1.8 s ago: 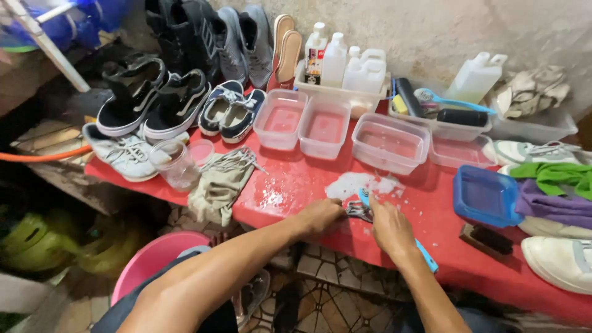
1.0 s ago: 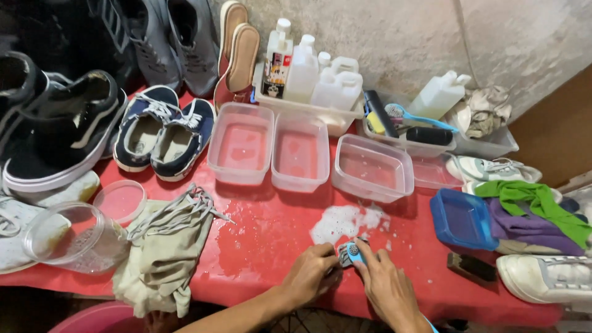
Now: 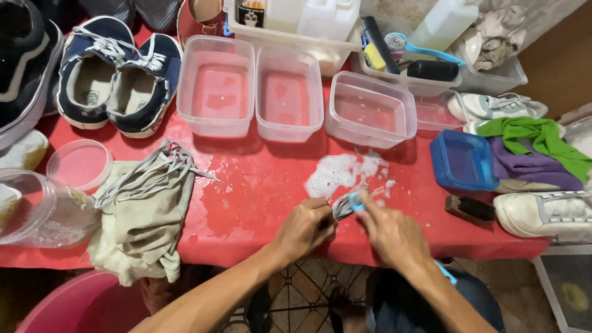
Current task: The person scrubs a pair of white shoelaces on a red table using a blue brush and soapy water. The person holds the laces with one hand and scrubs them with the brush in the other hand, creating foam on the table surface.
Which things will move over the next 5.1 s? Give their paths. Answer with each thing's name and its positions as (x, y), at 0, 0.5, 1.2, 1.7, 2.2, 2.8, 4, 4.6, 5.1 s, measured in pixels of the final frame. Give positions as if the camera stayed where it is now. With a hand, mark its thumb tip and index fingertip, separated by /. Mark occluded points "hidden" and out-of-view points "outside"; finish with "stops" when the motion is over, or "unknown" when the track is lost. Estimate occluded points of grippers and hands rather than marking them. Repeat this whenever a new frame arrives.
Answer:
blue long-handled brush: (357, 203) (364, 197) (358, 198) (342, 208) (339, 207) (339, 208) (339, 207) (340, 212) (355, 198)
bunch of wet white shoelaces: (343, 206) (344, 204) (341, 199) (351, 195) (351, 192) (352, 190) (355, 192) (356, 196) (341, 209)
right hand: (361, 214)/(358, 196) (368, 206)/(362, 185) (363, 210)/(354, 189) (348, 217)/(339, 194) (345, 217)/(335, 193) (346, 217)/(335, 191) (346, 213)/(335, 190) (346, 222)/(337, 198) (362, 207)/(354, 185)

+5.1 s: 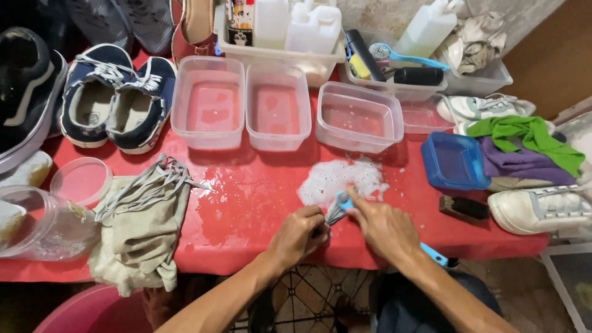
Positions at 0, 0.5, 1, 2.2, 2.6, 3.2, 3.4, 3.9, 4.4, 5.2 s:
blue long-handled brush: (346, 203) (358, 196) (351, 196) (360, 189) (330, 217) (358, 186) (360, 185) (383, 186) (362, 206) (354, 206)
bunch of wet white shoelaces: (334, 215) (339, 211) (336, 209) (341, 207) (346, 205) (340, 207) (339, 209) (337, 206) (333, 207) (323, 210)
left hand: (326, 234)/(318, 234) (328, 237)/(320, 237) (326, 231)/(325, 230) (327, 231)/(321, 236) (328, 230)/(321, 234) (328, 230)/(321, 235) (329, 229)/(322, 229) (329, 235)/(316, 215) (317, 229)/(318, 220) (309, 237)/(306, 220)
right hand: (352, 211)/(344, 190) (365, 205)/(357, 186) (353, 208)/(350, 181) (360, 199)/(360, 173) (339, 218)/(334, 190) (359, 194)/(359, 169) (354, 190)/(363, 169) (369, 194)/(371, 185) (378, 210)/(359, 201) (361, 210)/(344, 207)

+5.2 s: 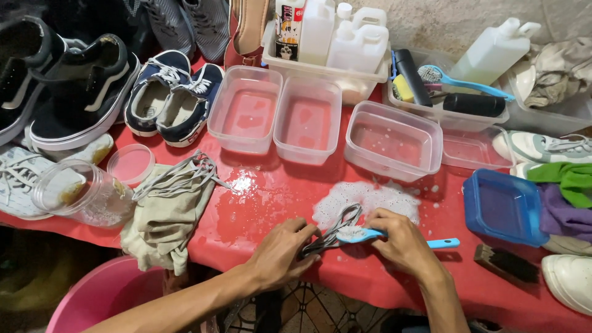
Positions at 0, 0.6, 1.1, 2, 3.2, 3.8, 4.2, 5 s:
blue long-handled brush: (370, 234) (385, 214) (371, 221) (377, 224) (371, 223) (388, 215) (391, 219) (404, 222)
bunch of wet white shoelaces: (335, 231) (340, 228) (344, 221) (348, 226) (348, 223) (345, 228) stops
left hand: (315, 256)/(315, 238) (320, 242)/(322, 228) (337, 233)/(342, 231) (342, 235)/(338, 232) (344, 226)/(343, 225) (330, 254)/(328, 237) (347, 250)/(354, 220) (325, 258)/(347, 216)
right hand: (377, 240)/(359, 232) (387, 222)/(384, 221) (375, 226)/(361, 217) (374, 237)/(369, 230) (365, 233)/(357, 222) (376, 220)/(373, 215) (370, 220)/(378, 219) (383, 223)/(387, 216)

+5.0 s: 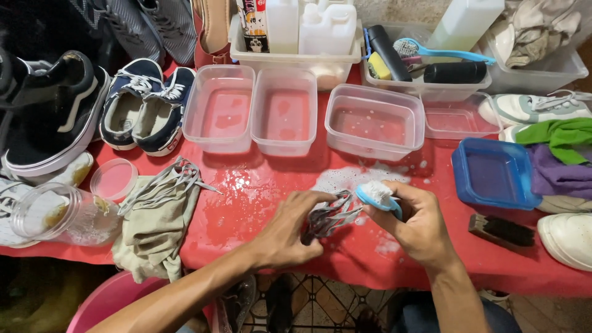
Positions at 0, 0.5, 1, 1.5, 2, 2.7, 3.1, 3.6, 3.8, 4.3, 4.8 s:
blue long-handled brush: (385, 203) (389, 179) (367, 189) (359, 193) (371, 191) (336, 215) (329, 217) (331, 219) (330, 221) (333, 223) (367, 204)
bunch of wet white shoelaces: (331, 216) (333, 212) (327, 215) (323, 221) (327, 217) (325, 218) (322, 219) (321, 219) (321, 220) (319, 215) (331, 219)
left hand: (314, 248)/(331, 203) (310, 240)/(316, 221) (307, 251)/(310, 237) (297, 249)/(308, 239) (303, 254)/(301, 240) (319, 235)/(313, 225) (323, 235)/(314, 231) (319, 235)/(317, 232) (318, 237)/(318, 232) (317, 233)/(309, 228) (317, 233)/(307, 232)
right hand: (363, 206)/(367, 199) (375, 189)/(373, 179) (350, 190)/(354, 182) (339, 202)/(351, 188) (364, 184)/(365, 179) (349, 230)/(340, 210) (336, 231)/(329, 215) (333, 230)/(325, 208) (328, 229)/(319, 210) (323, 228)/(319, 216) (357, 207)/(356, 195)

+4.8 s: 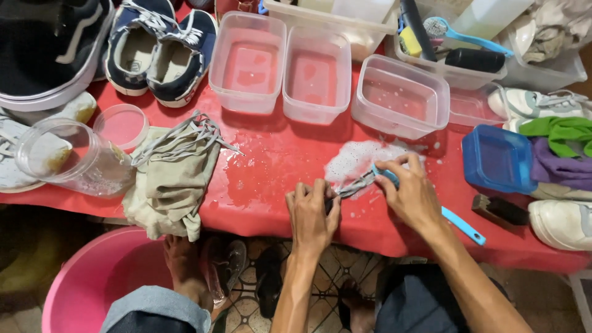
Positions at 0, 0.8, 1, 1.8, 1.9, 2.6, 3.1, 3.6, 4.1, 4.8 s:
blue long-handled brush: (388, 176) (356, 198) (385, 173) (374, 172) (373, 169) (369, 184) (366, 188) (389, 175) (367, 195) (379, 179)
right hand: (378, 178)/(377, 166) (345, 203)/(338, 192) (375, 176)/(372, 165) (360, 174)/(357, 165) (358, 172)/(355, 162) (361, 190)/(356, 182) (358, 192)/(352, 182) (382, 178)/(377, 168) (355, 199)/(352, 190) (374, 184)/(369, 176)

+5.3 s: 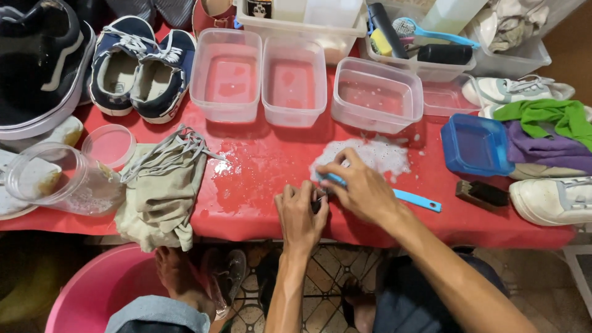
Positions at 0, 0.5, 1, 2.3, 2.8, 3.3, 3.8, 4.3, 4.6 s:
blue long-handled brush: (336, 179) (337, 190) (352, 184) (362, 166) (369, 178) (347, 191) (355, 167) (336, 189) (329, 189)
bunch of wet white shoelaces: (321, 192) (320, 193) (331, 189) (340, 183) (338, 183) (333, 178) (335, 181) (340, 175) (340, 176)
right hand: (325, 184)/(318, 177) (326, 193)/(321, 185) (342, 188)/(336, 178) (353, 171)/(349, 163) (352, 183)/(350, 174) (338, 194)/(332, 183) (353, 173)/(352, 161) (340, 196)/(335, 177) (331, 199)/(326, 181)

